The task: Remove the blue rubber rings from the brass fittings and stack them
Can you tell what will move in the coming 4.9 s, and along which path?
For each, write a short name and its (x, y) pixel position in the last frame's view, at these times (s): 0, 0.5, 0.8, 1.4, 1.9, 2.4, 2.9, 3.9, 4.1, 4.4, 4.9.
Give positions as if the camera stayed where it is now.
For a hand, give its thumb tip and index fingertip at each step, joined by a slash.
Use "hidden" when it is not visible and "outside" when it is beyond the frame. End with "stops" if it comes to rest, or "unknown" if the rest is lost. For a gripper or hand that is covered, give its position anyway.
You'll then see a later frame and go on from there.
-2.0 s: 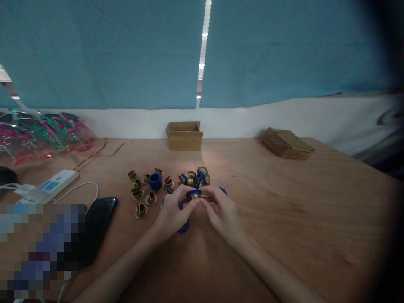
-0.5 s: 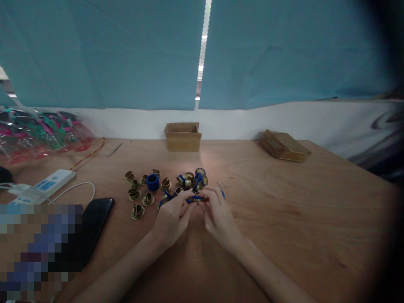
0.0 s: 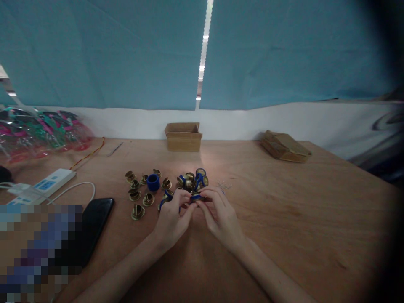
brass fitting: (196, 199) (197, 199) (199, 198) (199, 199) (198, 198) (197, 201) (196, 201) (196, 201) (197, 199) (201, 194) (204, 191)
blue rubber ring: (196, 197) (197, 196) (199, 197) (199, 201) (198, 203) (197, 201) (190, 202) (185, 203) (185, 202) (192, 202) (180, 188)
left hand: (194, 204)/(191, 197) (195, 203)/(192, 197) (197, 204)/(193, 199) (195, 205)/(193, 202) (194, 207)/(191, 205) (191, 204)/(190, 202) (188, 199)/(187, 198) (189, 197)/(192, 197) (189, 197)/(193, 197) (193, 199)/(193, 203) (186, 190)/(185, 189)
right hand: (202, 202)/(199, 197) (201, 200)/(201, 193) (203, 199)/(204, 196) (203, 200)/(204, 199) (201, 201)/(203, 201) (197, 201)/(203, 202) (200, 199)/(202, 194) (201, 198)/(203, 194) (203, 196)/(204, 192) (208, 190)/(207, 189) (207, 190)/(209, 187)

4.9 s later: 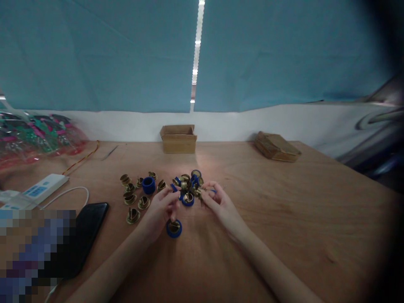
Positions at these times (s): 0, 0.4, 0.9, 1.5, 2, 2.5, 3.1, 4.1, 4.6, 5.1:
brass fitting: (198, 193) (194, 200) (195, 202) (194, 205) (194, 207) (194, 208) (194, 206) (195, 198) (199, 198) (195, 203)
blue rubber ring: (175, 190) (179, 190) (178, 193) (180, 196) (181, 197) (179, 197) (180, 196) (183, 190) (172, 180) (150, 173)
left hand: (181, 191)/(180, 191) (190, 198)/(185, 195) (192, 203)/(184, 198) (194, 204)/(186, 202) (195, 205)/(186, 204) (192, 201)/(185, 201) (192, 200)/(186, 201) (189, 200)/(187, 195) (174, 189)/(175, 185) (157, 176)/(151, 166)
right hand: (201, 192)/(204, 188) (189, 206)/(195, 197) (195, 208)/(193, 192) (195, 211)/(194, 200) (195, 213)/(196, 206) (219, 187)/(220, 182) (200, 194)/(199, 197) (198, 191)/(195, 196) (202, 188)/(199, 195) (197, 192)/(194, 199)

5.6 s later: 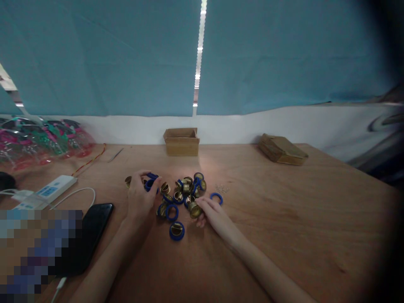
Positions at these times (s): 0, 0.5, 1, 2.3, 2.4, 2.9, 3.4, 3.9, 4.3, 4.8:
brass fitting: (195, 209) (195, 209) (195, 209) (191, 202) (191, 202) (190, 206) (171, 201) (148, 229) (144, 225) (138, 220)
brass fitting: (177, 230) (177, 230) (177, 230) (177, 230) (177, 230) (177, 230) (177, 230) (177, 231) (179, 228) (194, 207)
blue rubber ring: (177, 231) (177, 231) (177, 231) (177, 231) (177, 231) (177, 231) (177, 231) (177, 233) (179, 230) (193, 208)
left hand: (158, 178)/(149, 171) (152, 174)/(147, 178) (157, 180)/(151, 178) (187, 208)/(196, 194) (188, 210)/(196, 196) (192, 215)/(197, 198) (175, 207)/(177, 191) (148, 233)/(154, 219) (144, 223)/(149, 209) (191, 198)/(198, 200)
right hand: (194, 198)/(193, 206) (194, 199)/(193, 206) (195, 198)/(194, 206) (192, 205)/(196, 195) (193, 204)/(197, 196) (194, 202)/(198, 199) (201, 195)/(201, 200) (181, 228)/(180, 223) (183, 223)/(183, 228) (201, 210)/(195, 205)

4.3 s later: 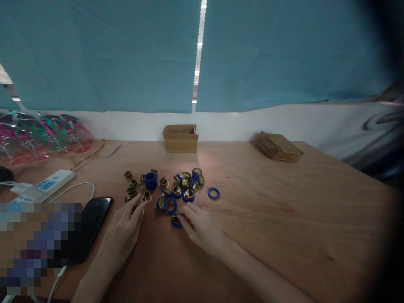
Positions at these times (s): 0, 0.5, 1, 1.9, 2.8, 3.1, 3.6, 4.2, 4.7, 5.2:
brass fitting: (177, 220) (192, 198) (188, 197) (186, 196) (187, 203) (188, 203) (188, 202) (186, 198) (185, 199) (186, 195)
blue rubber ring: (177, 221) (191, 199) (187, 194) (185, 192) (187, 198) (187, 196) (187, 197) (185, 197) stops
left hand: (143, 216)/(148, 202) (189, 191)/(196, 194) (191, 199)/(193, 190) (191, 201)/(192, 193) (195, 213)/(195, 201) (196, 216)/(196, 199) (193, 211)/(195, 198) (192, 204)/(192, 193) (190, 204)/(191, 192) (186, 197)/(188, 187)
right hand: (181, 215)/(181, 220) (199, 203)/(193, 197) (193, 202)/(190, 189) (195, 200)/(191, 192) (196, 202)/(195, 201) (197, 201)/(196, 199) (197, 201)/(196, 202) (195, 202)/(194, 205) (192, 204)/(193, 205) (197, 202)/(193, 200)

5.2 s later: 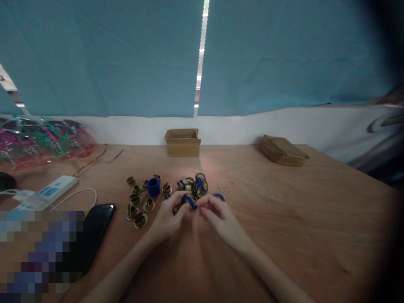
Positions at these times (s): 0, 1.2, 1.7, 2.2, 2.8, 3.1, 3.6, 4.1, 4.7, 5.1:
brass fitting: (190, 202) (198, 215) (197, 217) (200, 213) (204, 213) (201, 210) (199, 210) (200, 209) (197, 207) (196, 208)
blue rubber ring: (189, 202) (193, 214) (196, 217) (195, 214) (193, 212) (182, 200) (152, 178) stops
left hand: (190, 204)/(192, 193) (195, 208)/(192, 207) (194, 209)/(195, 209) (193, 206)/(193, 206) (191, 204)/(194, 202) (178, 194)/(179, 189) (148, 174)/(146, 173) (148, 174)/(148, 175) (202, 222)/(203, 199) (198, 215)/(202, 201)
right hand: (201, 210)/(197, 207) (197, 204)/(199, 208) (196, 205)/(201, 212) (198, 202)/(203, 209) (199, 202)/(205, 208) (200, 200)/(208, 207) (199, 200)/(208, 207) (200, 200)/(208, 207) (198, 201)/(209, 207) (192, 212)/(204, 213)

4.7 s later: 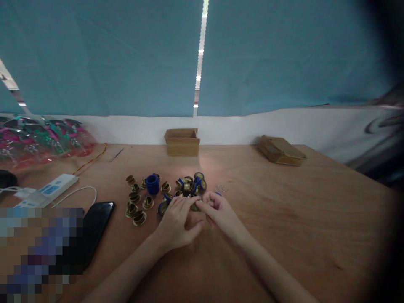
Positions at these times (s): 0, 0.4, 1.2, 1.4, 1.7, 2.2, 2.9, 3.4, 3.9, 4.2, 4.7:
brass fitting: (196, 205) (194, 206) (196, 210) (197, 210) (197, 210) (200, 217) (193, 211) (137, 232) (135, 232) stops
left hand: (200, 219)/(201, 198) (196, 213)/(200, 200) (196, 217)/(199, 204) (195, 216)/(199, 204) (195, 214)/(198, 204) (202, 222)/(202, 209) (196, 219)/(193, 205) (145, 230)/(143, 227) unknown
right hand: (196, 200)/(207, 205) (190, 210)/(202, 211) (197, 208)/(205, 218) (198, 207)/(208, 217) (203, 202)/(210, 213) (231, 187)/(232, 189) (226, 189)/(226, 190) (209, 196)/(209, 203) (194, 205)/(186, 197) (196, 202)/(191, 205) (197, 200)/(192, 205)

